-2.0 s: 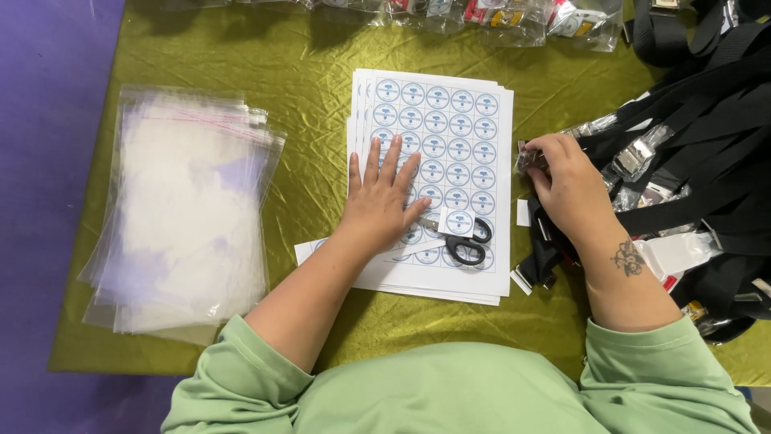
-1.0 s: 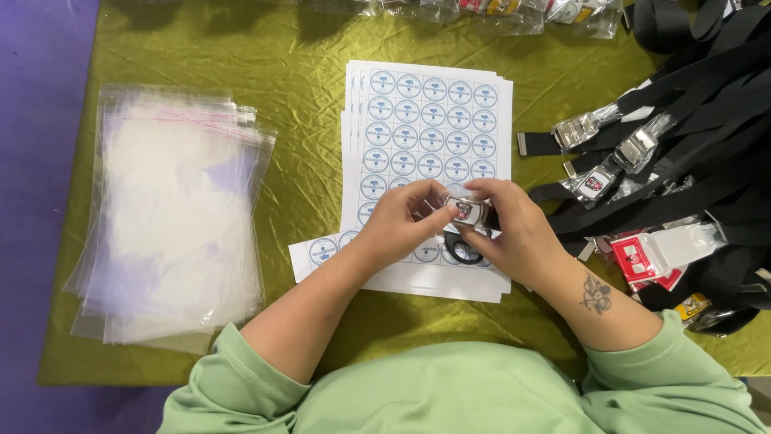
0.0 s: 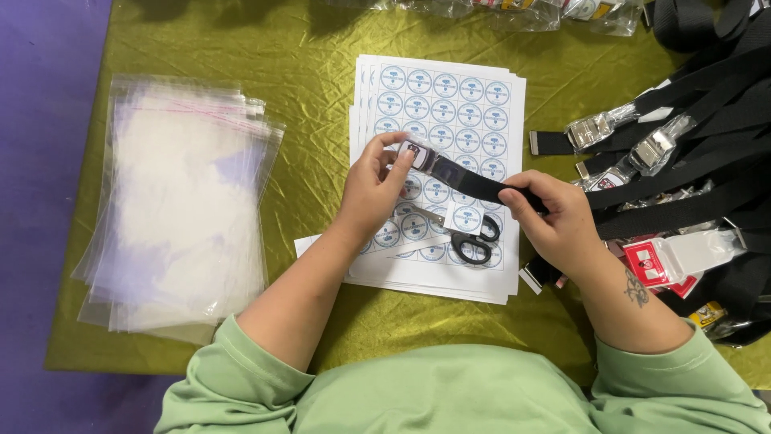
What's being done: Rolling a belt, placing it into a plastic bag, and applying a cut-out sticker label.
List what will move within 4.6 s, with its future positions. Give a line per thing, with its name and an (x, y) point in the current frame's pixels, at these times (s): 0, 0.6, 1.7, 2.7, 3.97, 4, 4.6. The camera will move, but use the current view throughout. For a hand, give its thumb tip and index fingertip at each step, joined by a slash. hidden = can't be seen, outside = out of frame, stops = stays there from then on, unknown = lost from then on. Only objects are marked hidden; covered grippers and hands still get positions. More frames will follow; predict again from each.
black belt with metal buckle: (467, 182) (465, 206) (419, 175) (415, 184) (419, 158) (419, 157) (350, 190)
left hand: (408, 153)/(406, 139) (473, 212)/(480, 192) (353, 140)/(361, 149) (454, 200)/(445, 214) (369, 179)/(368, 169) (398, 195)/(396, 191) (431, 178)/(433, 200)
right hand: (506, 187)/(501, 192) (485, 214)/(481, 208) (489, 197)/(488, 209) (476, 218)/(481, 220) (509, 178)/(517, 186) (508, 178)/(516, 186) (488, 206)/(491, 211)

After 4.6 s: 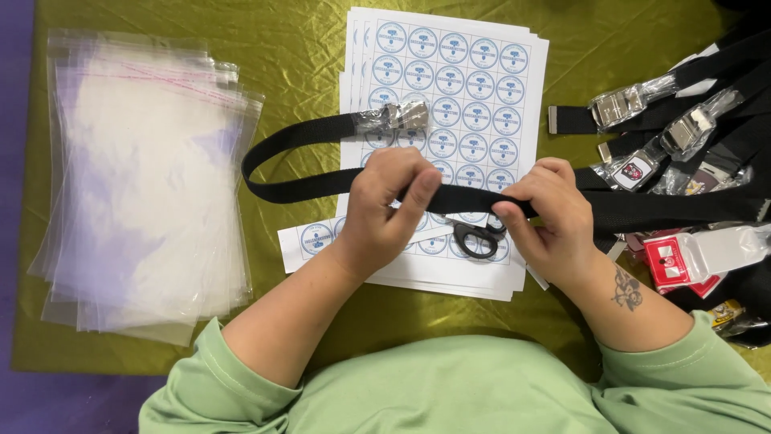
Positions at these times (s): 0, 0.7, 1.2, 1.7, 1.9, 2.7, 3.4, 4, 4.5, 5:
black belt with metal buckle: (340, 182) (391, 133) (350, 128) (386, 153) (350, 123) (343, 131) (352, 137) (368, 133) (368, 138) (387, 141)
left hand: (435, 174)/(436, 197) (307, 98)/(334, 121) (479, 216)/(483, 162) (363, 144)/(376, 155) (305, 118)/(326, 126) (502, 225)/(492, 174) (470, 197)/(460, 198) (476, 196)/(463, 200) (484, 220)/(451, 217) (484, 222)/(475, 191)
right hand: (498, 202)/(501, 206) (511, 177)/(520, 180) (489, 209)/(502, 203) (504, 199)/(505, 199) (509, 187)/(513, 189) (498, 214)/(509, 181) (510, 197)/(509, 176) (534, 173)/(521, 146) (470, 239)/(459, 187) (489, 216)/(478, 195)

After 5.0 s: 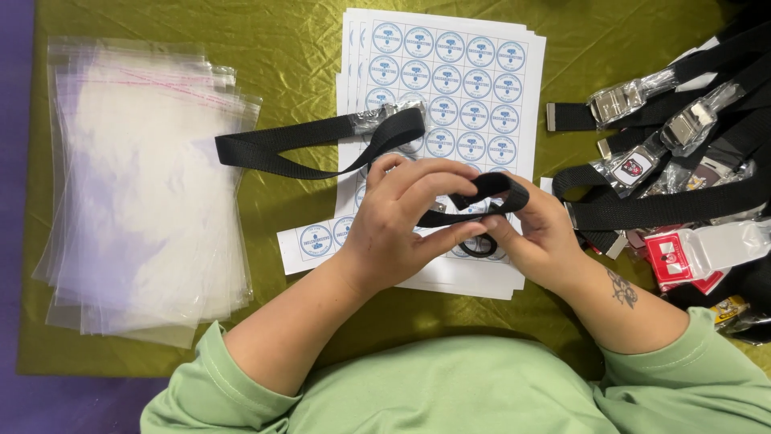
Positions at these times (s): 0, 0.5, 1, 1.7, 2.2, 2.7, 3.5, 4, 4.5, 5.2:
black belt with metal buckle: (383, 142) (382, 138) (382, 136) (386, 133) (395, 132) (394, 130) (396, 146) (403, 155) (405, 153) (411, 154)
left hand: (481, 222)/(472, 191) (453, 190)/(475, 182) (446, 189)/(462, 150) (438, 191)/(461, 173) (441, 192)/(462, 182) (451, 186)/(445, 180) (424, 160)/(419, 167) (397, 147)/(366, 159) (379, 149)/(372, 149) (383, 153)/(384, 146)
right hand: (488, 216)/(476, 195) (495, 191)/(509, 139) (487, 179)/(478, 157) (474, 185)/(476, 170) (477, 180)/(472, 177) (492, 178)/(471, 173) (506, 164)/(484, 157) (534, 155)/(513, 145) (530, 157)/(515, 163) (503, 165)/(500, 147)

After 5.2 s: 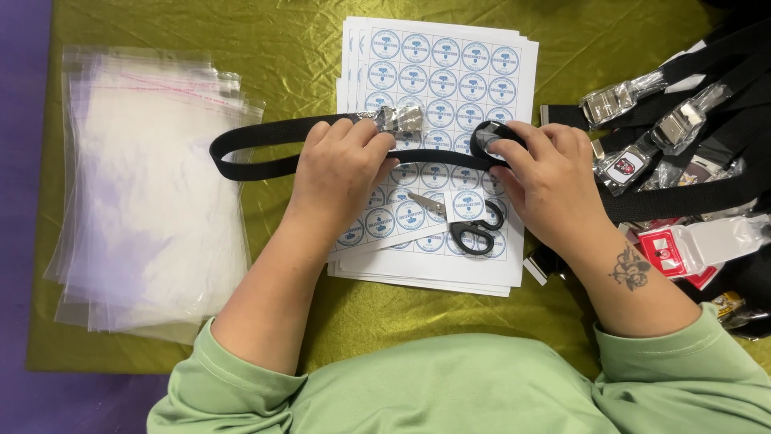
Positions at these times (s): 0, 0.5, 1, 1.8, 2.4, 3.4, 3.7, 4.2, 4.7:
black belt with metal buckle: (410, 156) (420, 162) (423, 168) (435, 160) (427, 137) (435, 144) (434, 144) (437, 141) (441, 145)
left hand: (383, 155)/(383, 148) (392, 158)/(405, 156) (392, 162)/(404, 162) (402, 164)/(427, 150) (418, 184)/(456, 153) (431, 174)/(438, 177) (437, 176)/(440, 174) (426, 167)/(442, 160) (425, 176)/(434, 150)
right hand: (499, 166)/(496, 149) (520, 163)/(504, 159) (520, 151)/(518, 140) (486, 167)/(492, 169) (474, 180)/(466, 166) (464, 186)/(459, 170) (457, 186)/(457, 170) (478, 178)/(456, 163) (471, 185)/(460, 176)

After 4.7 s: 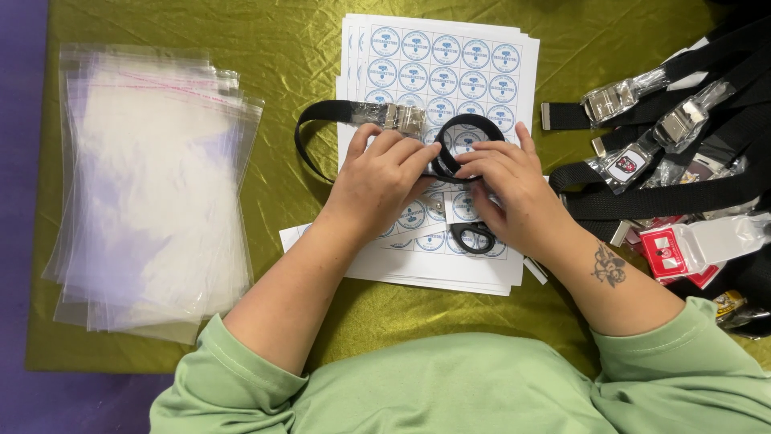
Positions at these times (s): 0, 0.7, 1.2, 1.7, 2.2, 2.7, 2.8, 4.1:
black belt with metal buckle: (441, 145) (446, 144) (436, 139) (441, 140) (440, 138) (451, 145) (448, 144) (422, 151)
left hand: (425, 175)/(434, 149) (403, 150)/(415, 144) (432, 172)/(437, 169) (396, 158)/(382, 144) (388, 151)/(367, 107) (404, 166)/(407, 110) (407, 162)/(424, 131) (394, 146)/(396, 111)
right hand: (471, 184)/(460, 176) (497, 168)/(476, 164) (458, 190)/(449, 174) (499, 158)/(488, 162) (502, 161)/(490, 160) (484, 167)/(484, 145) (483, 164)/(477, 139) (456, 200)/(451, 164)

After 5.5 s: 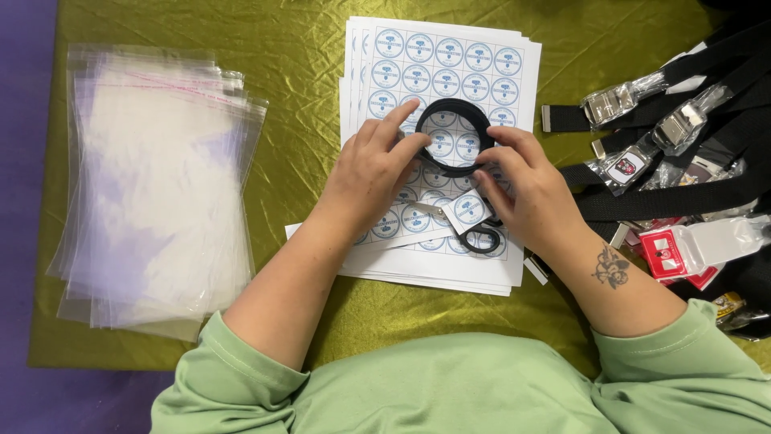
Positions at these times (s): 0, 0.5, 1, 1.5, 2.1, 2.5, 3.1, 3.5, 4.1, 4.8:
black belt with metal buckle: (453, 137) (461, 139) (460, 141) (462, 141) (461, 142) (462, 154) (464, 168) (476, 147) (494, 130) (514, 118)
clear plastic bag: hidden hidden hidden hidden hidden hidden hidden (171, 184) (329, 91) (364, 100)
left hand: (408, 157)/(423, 139) (409, 165)/(423, 117) (419, 169)/(434, 120) (423, 144)/(412, 113) (430, 149)/(426, 120) (439, 185)/(427, 129) (443, 194)/(429, 128) (196, 111)/(139, 101) (368, 131)/(379, 75) (413, 162)/(411, 163)
right hand: (482, 173)/(482, 159) (481, 175)/(477, 166) (479, 172)/(486, 168) (496, 165)/(505, 163) (489, 173)/(491, 144) (494, 168)/(494, 141) (478, 177)/(477, 157) (495, 159)/(494, 141) (511, 149)/(514, 131) (524, 136)/(527, 119)

